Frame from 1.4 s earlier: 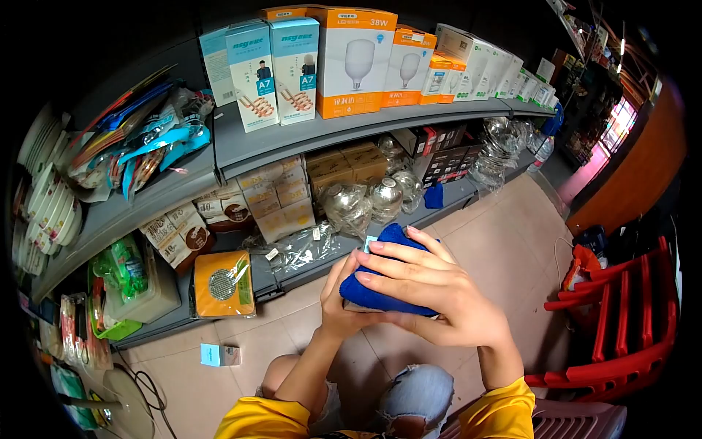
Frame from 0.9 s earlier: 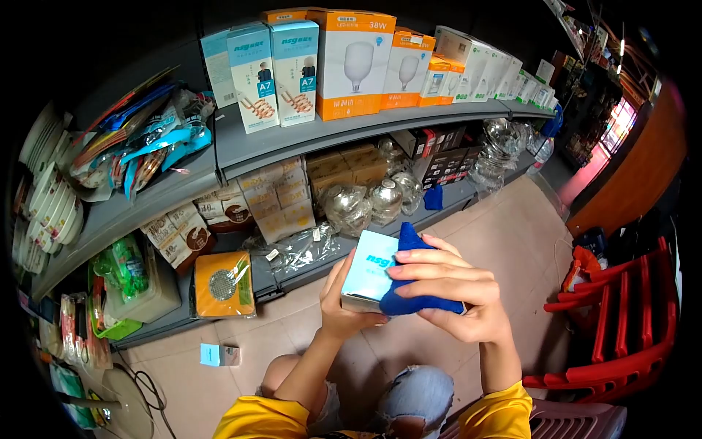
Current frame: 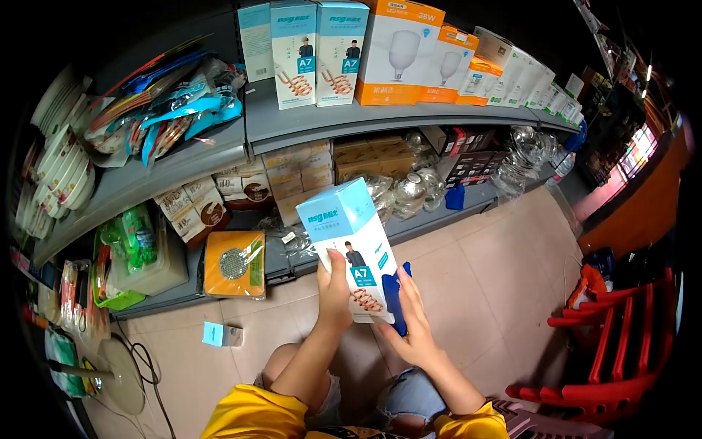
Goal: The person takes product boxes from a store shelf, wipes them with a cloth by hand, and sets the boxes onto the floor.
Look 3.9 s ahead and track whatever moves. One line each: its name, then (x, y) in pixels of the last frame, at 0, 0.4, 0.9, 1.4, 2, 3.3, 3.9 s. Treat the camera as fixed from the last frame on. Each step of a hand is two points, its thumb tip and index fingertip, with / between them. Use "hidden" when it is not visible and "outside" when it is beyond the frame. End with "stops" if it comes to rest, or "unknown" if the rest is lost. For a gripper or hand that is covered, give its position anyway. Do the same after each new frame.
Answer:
blue and white A7 product box: (350, 252) (364, 257) (383, 265) (366, 257) (341, 244) (251, 333) (248, 329)
dark blue cloth: (396, 297) (413, 303) (409, 246) (382, 262) (415, 317) (247, 289) (224, 243)
left hand: (328, 247)/(345, 236) (338, 246)/(357, 237) (360, 248)/(370, 238) (335, 240)/(356, 231) (311, 233)/(332, 223) (263, 337)/(241, 334) (262, 337)/(238, 335)
right hand: (378, 323)/(393, 283) (405, 314)/(414, 285) (403, 266)/(409, 227) (373, 297)/(368, 262) (418, 314)/(419, 304) (247, 281)/(254, 275) (261, 268)/(269, 247)

